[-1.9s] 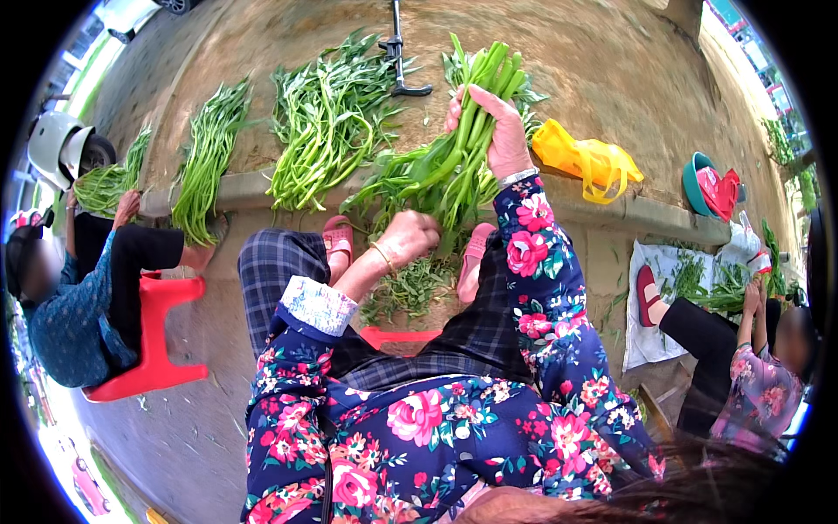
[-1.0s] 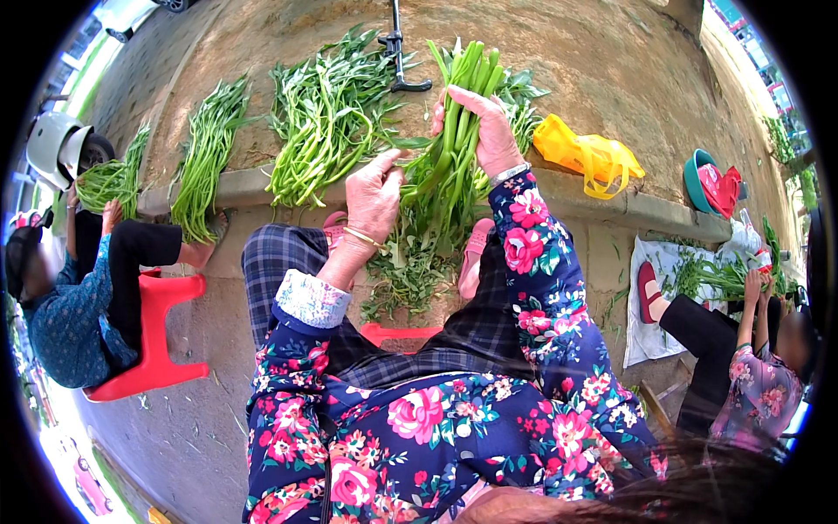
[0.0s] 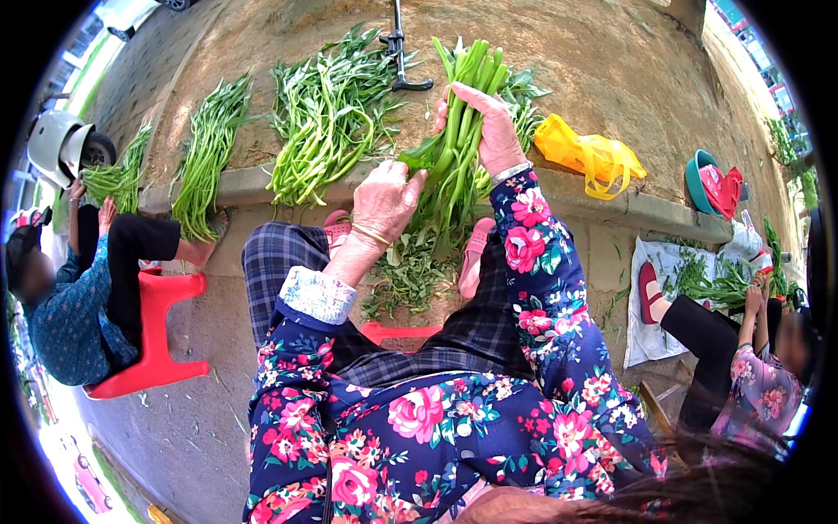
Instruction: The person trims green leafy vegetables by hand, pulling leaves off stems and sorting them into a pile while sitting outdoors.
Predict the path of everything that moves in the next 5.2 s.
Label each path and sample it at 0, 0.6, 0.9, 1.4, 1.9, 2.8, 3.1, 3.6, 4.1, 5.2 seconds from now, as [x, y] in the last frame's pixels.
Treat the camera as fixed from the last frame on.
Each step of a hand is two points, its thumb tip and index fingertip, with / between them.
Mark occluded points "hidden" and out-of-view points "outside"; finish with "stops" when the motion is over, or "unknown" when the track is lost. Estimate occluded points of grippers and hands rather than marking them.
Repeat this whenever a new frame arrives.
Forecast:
left hand: [416, 177]/[407, 173] [412, 171]/[406, 171] [407, 170]/[404, 170] [359, 150]/[362, 153] [422, 222]/[422, 217] [403, 163]/[410, 154] [386, 159]/[396, 154] [396, 160]/[402, 158] [401, 155]/[407, 157] [429, 211]/[421, 204]
right hand: [460, 87]/[449, 95] [460, 85]/[448, 92] [465, 84]/[449, 92] [481, 77]/[464, 86] [493, 77]/[473, 83] [486, 79]/[468, 89] stops

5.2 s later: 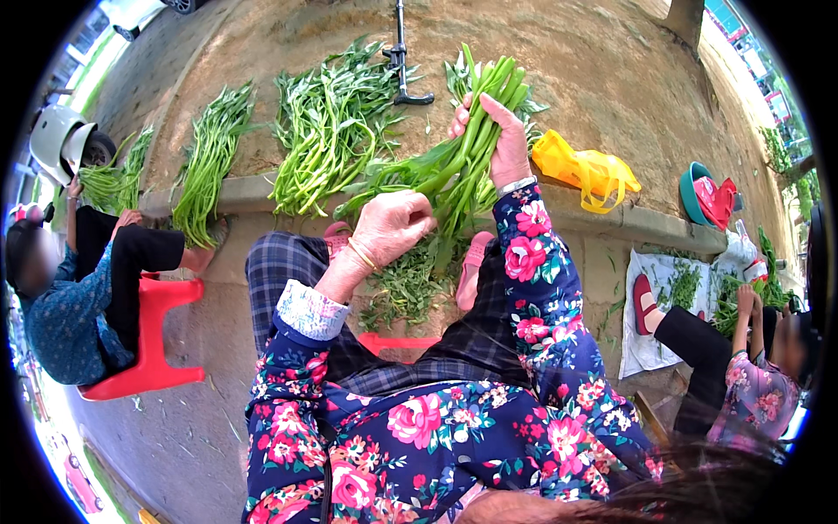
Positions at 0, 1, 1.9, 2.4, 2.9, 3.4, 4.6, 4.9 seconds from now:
bunch of water spinach: [462, 160] [466, 166] [481, 167] [488, 167] [497, 168] [498, 168] [495, 173] [497, 175]
left hand: [432, 223]/[423, 217] [415, 188]/[425, 179] [420, 188]/[430, 184] [436, 183]/[441, 186] [448, 195]/[449, 192] [449, 196]/[451, 191] [451, 194]/[446, 197] [442, 206]/[450, 203]
right hand: [487, 97]/[469, 102] [480, 116]/[468, 122] [496, 117]/[485, 123] [501, 118]/[490, 124] [510, 118]/[499, 124] [509, 118]/[499, 124] [513, 117]/[500, 123] [520, 117]/[505, 121]

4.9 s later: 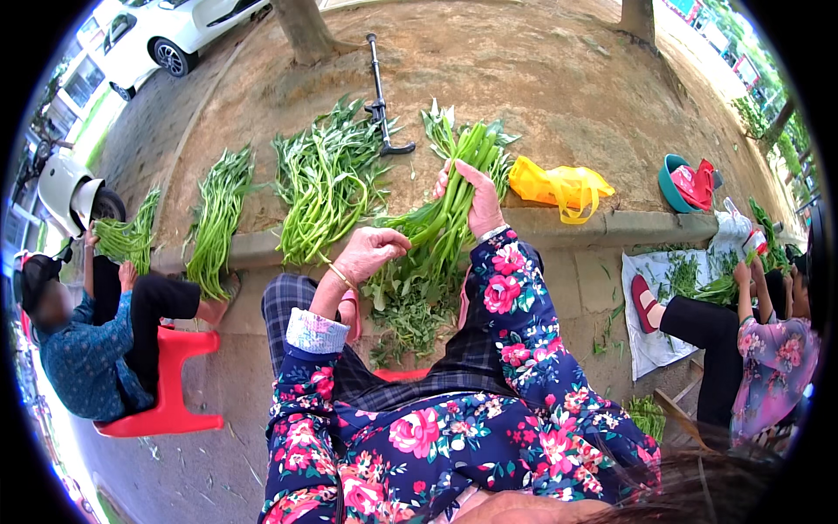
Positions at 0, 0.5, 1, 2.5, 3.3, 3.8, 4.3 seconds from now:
left hand: [400, 250]/[408, 246] [408, 230]/[410, 223] [382, 218]/[388, 218] [407, 225]/[412, 215] [400, 219]/[406, 215] [401, 215]/[404, 217] [402, 210]/[409, 212]
right hand: [461, 162]/[449, 167] [453, 165]/[441, 170] [458, 160]/[446, 165] [447, 164]/[435, 170] [444, 163]/[433, 168] [436, 166]/[426, 171] [434, 164]/[424, 170]

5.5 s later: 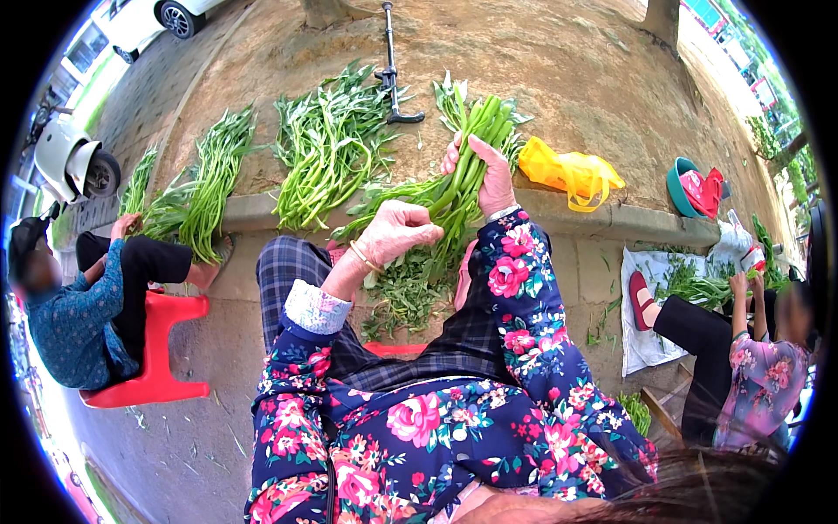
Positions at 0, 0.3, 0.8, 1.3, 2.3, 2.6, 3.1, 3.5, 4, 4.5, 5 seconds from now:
bunch of water spinach: [456, 191] [456, 191] [451, 190] [450, 189] [455, 192] [453, 192] [449, 188] [444, 188] [442, 193] stops
left hand: [438, 235]/[429, 242] [438, 202]/[431, 202] [426, 206]/[427, 214] [427, 193]/[429, 191] [416, 204]/[412, 191] [434, 199]/[424, 180] [415, 180]/[415, 170] [397, 165]/[396, 156] [382, 162]/[391, 148] [377, 159]/[392, 145] [374, 159]/[387, 151]
right hand: [474, 137]/[459, 141] [465, 139]/[450, 144] [457, 141]/[444, 146] [452, 143]/[441, 146] [481, 140]/[461, 144] [474, 139]/[454, 142] [466, 136]/[447, 141] [461, 135]/[442, 140] [456, 138]/[434, 141] [449, 145]/[430, 148] [444, 150]/[427, 152]

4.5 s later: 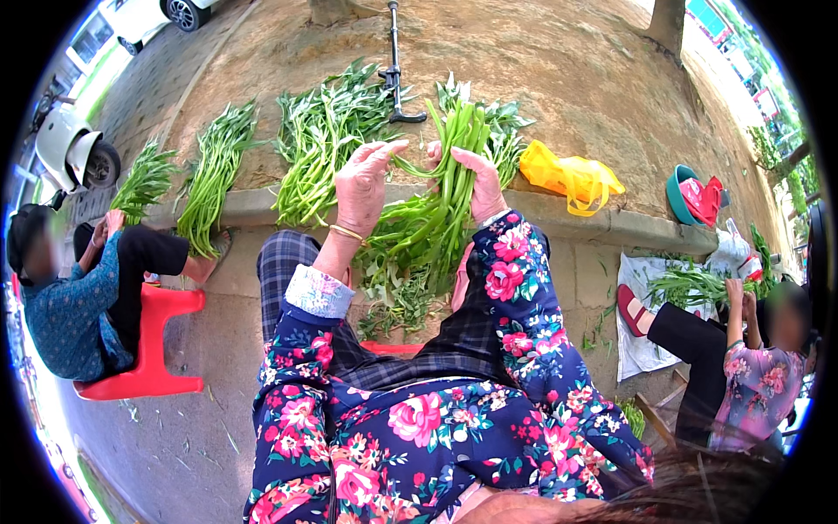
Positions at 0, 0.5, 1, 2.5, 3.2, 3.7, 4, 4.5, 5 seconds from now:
left hand: [386, 161]/[401, 148] [383, 161]/[396, 154] [388, 188]/[395, 178] [395, 197]/[400, 199] [390, 197]/[398, 202] [424, 202]/[425, 186] [418, 194]/[420, 188] [412, 195]/[421, 197] [414, 208]/[424, 203]
right hand: [458, 149]/[439, 152] [452, 154]/[435, 155] [455, 152]/[436, 151] [458, 143]/[453, 145] [460, 143]/[455, 144] [458, 143]/[448, 145] [461, 140]/[453, 143] stops

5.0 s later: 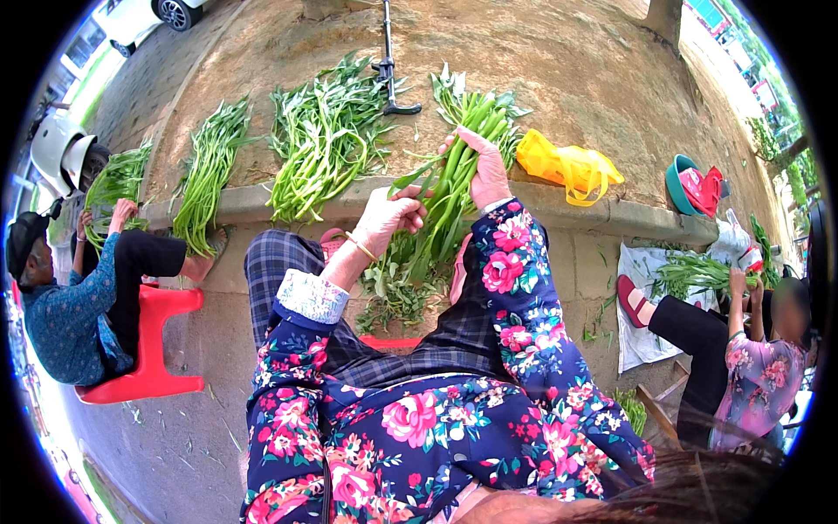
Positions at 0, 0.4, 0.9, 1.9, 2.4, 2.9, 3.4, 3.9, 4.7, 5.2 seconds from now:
left hand: [417, 201]/[427, 196] [417, 200]/[428, 200] [416, 198]/[422, 198] [414, 190]/[422, 191] [404, 186]/[413, 188] [412, 194]/[423, 189] stops
right hand: [463, 129]/[456, 132] [462, 129]/[456, 132] [461, 130]/[453, 133] [455, 132]/[448, 133] [443, 137]/[439, 135] [445, 137]/[442, 136] [441, 138]/[437, 138] stops

